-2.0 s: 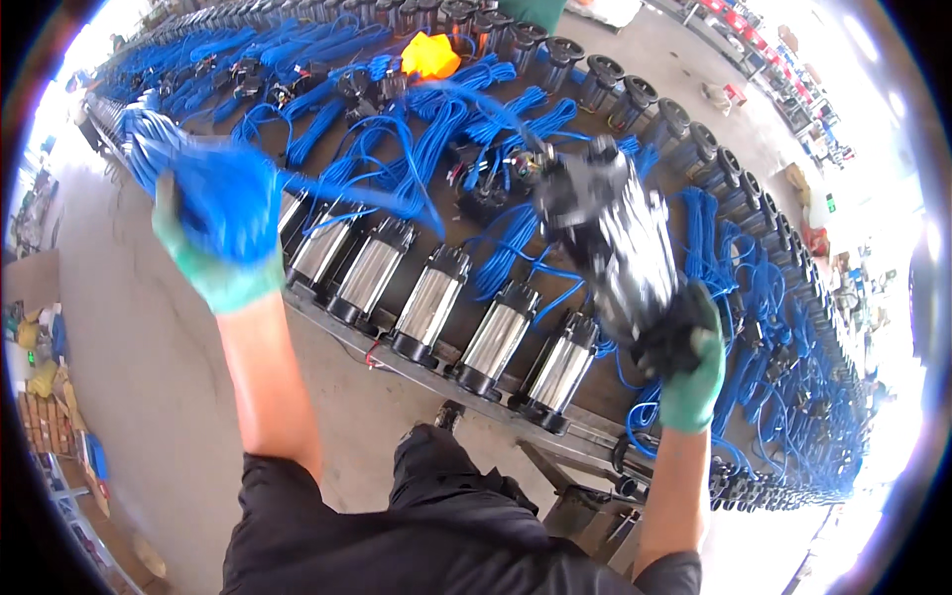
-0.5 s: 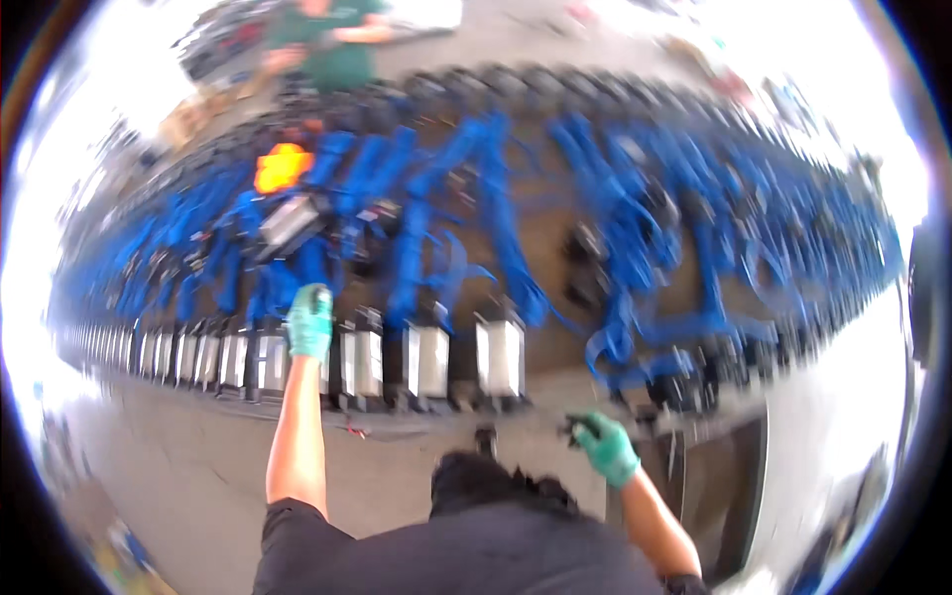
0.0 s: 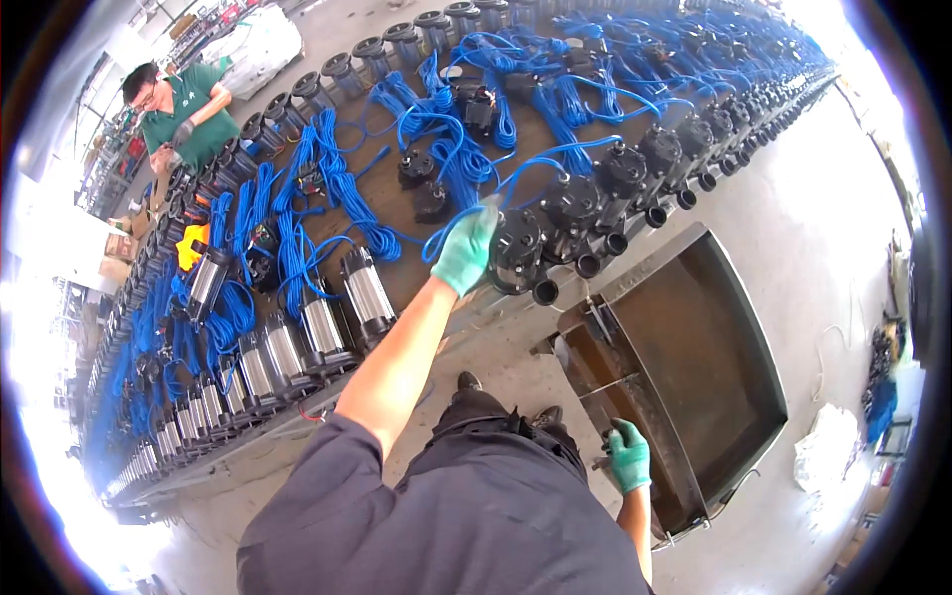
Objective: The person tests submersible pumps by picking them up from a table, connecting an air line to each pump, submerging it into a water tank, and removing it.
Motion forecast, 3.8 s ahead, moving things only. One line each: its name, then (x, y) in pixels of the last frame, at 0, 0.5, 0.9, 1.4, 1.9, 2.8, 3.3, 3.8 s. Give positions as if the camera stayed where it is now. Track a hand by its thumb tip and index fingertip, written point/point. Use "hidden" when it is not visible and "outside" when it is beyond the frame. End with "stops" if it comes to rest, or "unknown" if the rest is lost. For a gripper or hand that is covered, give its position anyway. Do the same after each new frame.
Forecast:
steel and black submersible pump: (518, 250) (598, 369) (636, 457) (616, 408) (629, 417) (611, 392) stops
straight metal tube fitting: hidden hidden hidden hidden hidden (666, 491) (640, 457) (640, 457)
left hand: (497, 211)/(503, 207) (606, 323)/(593, 366) (653, 440)/(648, 440) (588, 327)/(589, 345) (607, 372)/(600, 355) (595, 383)/(592, 348) stops
right hand: (612, 431)/(610, 420) (603, 416)/(605, 395) (648, 481)/(657, 449) (656, 454)/(663, 441) (666, 465)/(675, 462) (662, 504)/(663, 499) (643, 464)/(646, 460) (648, 464)/(640, 461)

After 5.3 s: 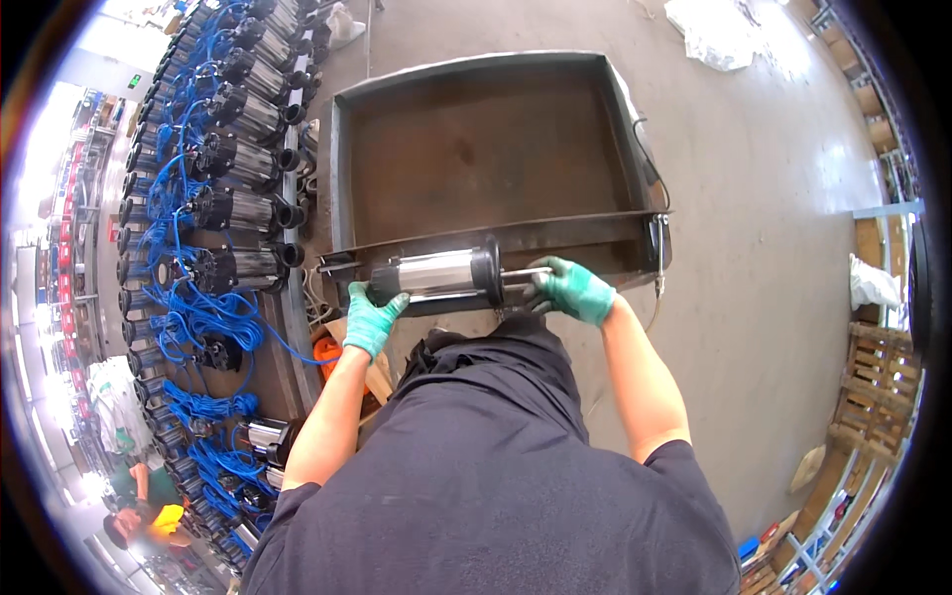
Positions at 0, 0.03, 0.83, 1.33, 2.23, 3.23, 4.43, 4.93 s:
steel and black submersible pump: (436, 275) (438, 273) (457, 270) (470, 270) (435, 271) stops
metal air nozzle with hose: (660, 247) (660, 247) (660, 247) (660, 247) (660, 247) (594, 297) (563, 298) (655, 256)
left hand: (407, 296)/(376, 283) (408, 296)/(377, 283) (426, 297)/(390, 284) (434, 297)/(396, 282) (405, 291)/(377, 277) stops
right hand: (535, 265)/(527, 272) (537, 266)/(528, 273) (538, 262)/(544, 254) (550, 267)/(557, 262) (528, 256)/(532, 275) (583, 252)/(577, 254) (561, 256)/(552, 263) (660, 231)/(667, 230)

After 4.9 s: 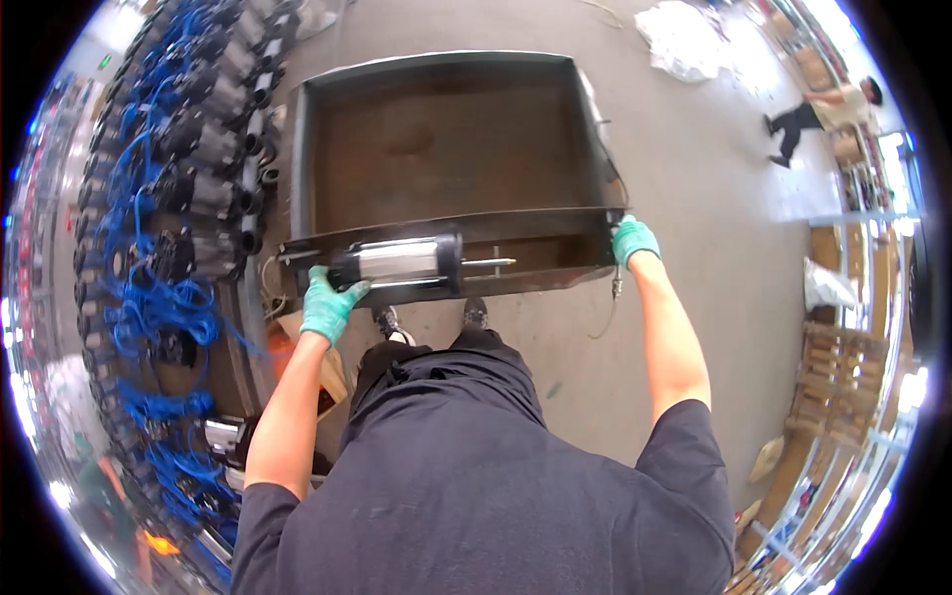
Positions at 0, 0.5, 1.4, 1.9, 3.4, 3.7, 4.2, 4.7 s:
steel and black submersible pump: (399, 262) (426, 254) (436, 256) (434, 255) (426, 258) (424, 258) (418, 260) (416, 261)
metal tube fitting with T-handle: (299, 256) (299, 256) (330, 267) (337, 265) (349, 264) (336, 266) stops
left hand: (371, 283)/(338, 268) (279, 258)/(275, 256) (308, 263)/(314, 262) (321, 266)/(333, 260) (329, 273)/(330, 251) (318, 258)/(333, 252) (318, 271)/(328, 259) (324, 250)/(332, 273)
right hand: (621, 227)/(628, 227) (567, 192)/(571, 190) (448, 218)/(456, 219) stops

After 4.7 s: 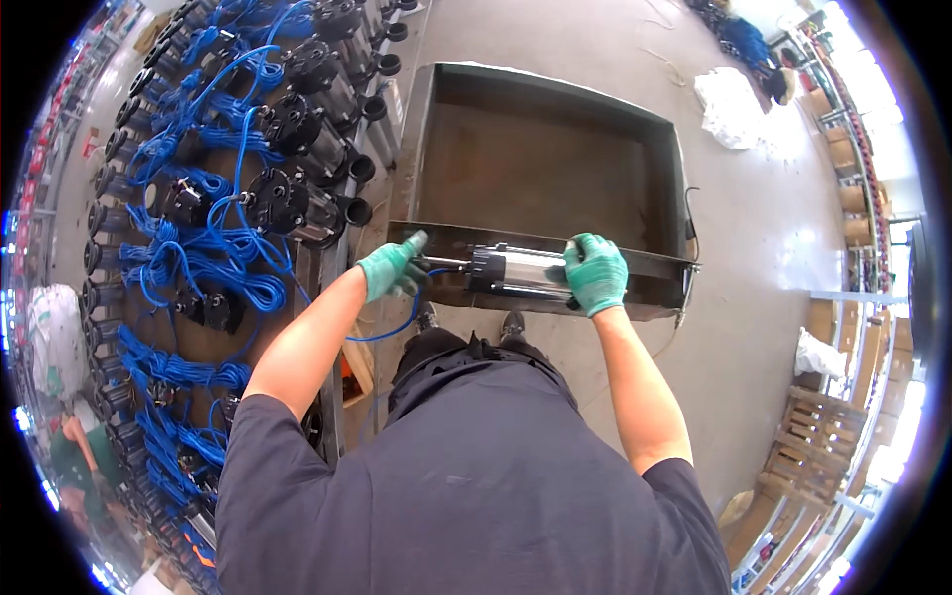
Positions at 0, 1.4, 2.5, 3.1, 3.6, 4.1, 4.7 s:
metal air nozzle with hose: (687, 290) (687, 290) (470, 289) (388, 280) (387, 278) (388, 281) (618, 287)
left hand: (428, 242)/(425, 267) (417, 266)/(414, 242) (470, 247)/(479, 248) (395, 238)/(402, 256) (401, 243)/(405, 260) (397, 240)/(402, 258) (589, 256)/(593, 246)
right hand: (572, 243)/(577, 243) (563, 244)/(569, 245) (464, 328)/(461, 302) (568, 257)/(569, 252) (568, 257)/(568, 252) (565, 259)/(567, 254) (616, 320)/(618, 310)

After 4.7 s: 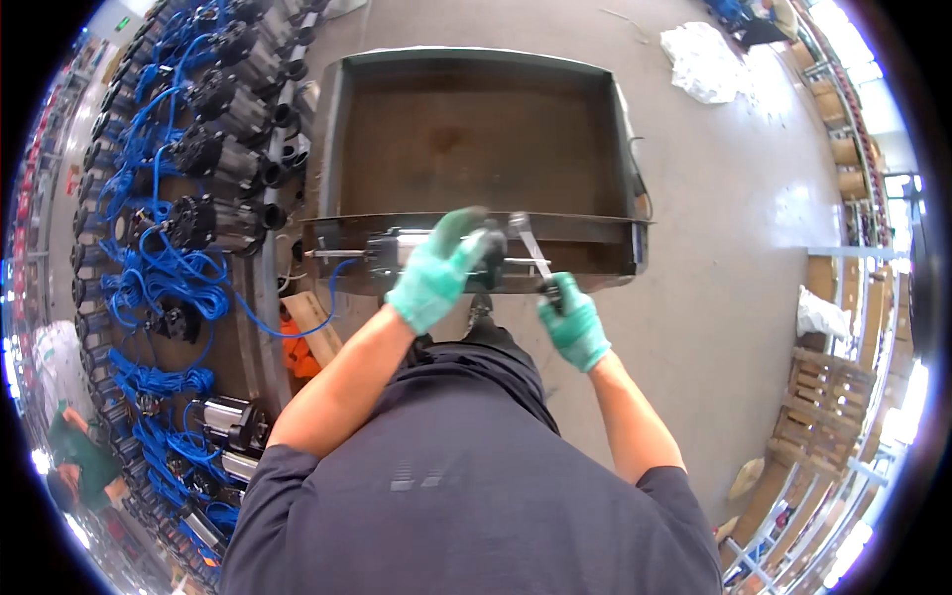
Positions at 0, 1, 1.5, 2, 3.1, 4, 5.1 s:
steel and black submersible pump: (431, 253) (423, 252) (459, 197) (453, 169) (430, 169) (438, 165) (482, 168)
metal air nozzle with hose: (538, 260) (640, 262) stops
left hand: (477, 229)/(489, 217) (339, 322)/(335, 320) (340, 226)/(343, 228) (361, 198)/(366, 193) (356, 198)/(350, 202) (353, 200)/(346, 206) (473, 156)/(470, 162)
right hand: (543, 297)/(546, 286) (484, 254)/(489, 223) (562, 186)/(556, 181) (506, 161)/(508, 151) (487, 172)/(488, 163) (599, 183)/(607, 193) (596, 181)/(597, 196)

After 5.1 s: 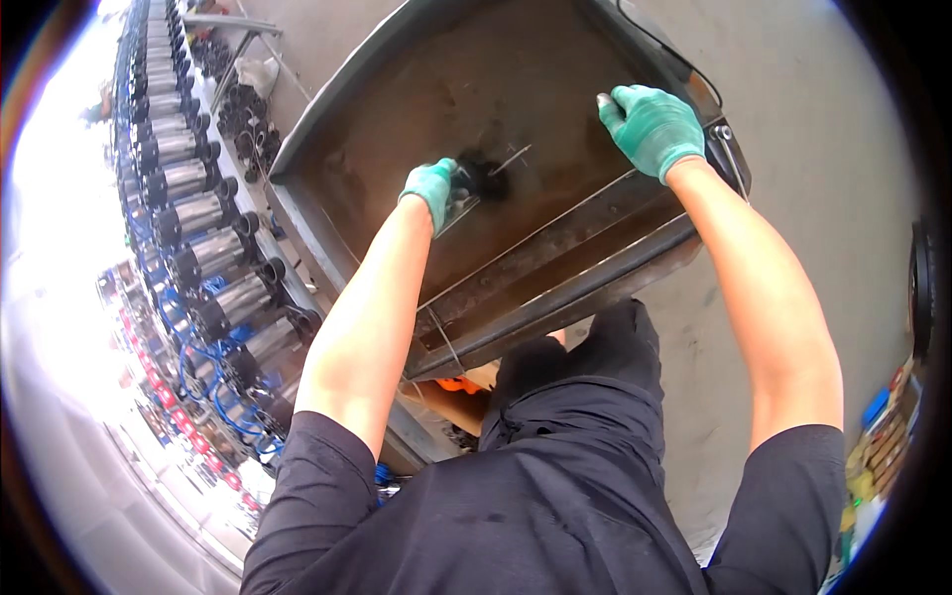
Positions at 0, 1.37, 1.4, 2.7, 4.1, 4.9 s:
steel and black submersible pump: (467, 181) (470, 208) (467, 208) (475, 207) (475, 205) (375, 273)
straight metal tube fitting: (512, 159) (512, 159) (512, 159) (512, 159) (512, 159) (466, 206)
left hand: (456, 160)/(461, 166) (459, 209)/(450, 223) (458, 209)/(450, 223) (467, 212)/(456, 225) (467, 210)/(455, 224) (375, 275)/(370, 310)
right hand: (608, 95)/(625, 109) (602, 99)/(618, 113) (601, 99)/(617, 113) (602, 100)/(620, 114) (600, 100)/(617, 113) (472, 207)/(488, 179)

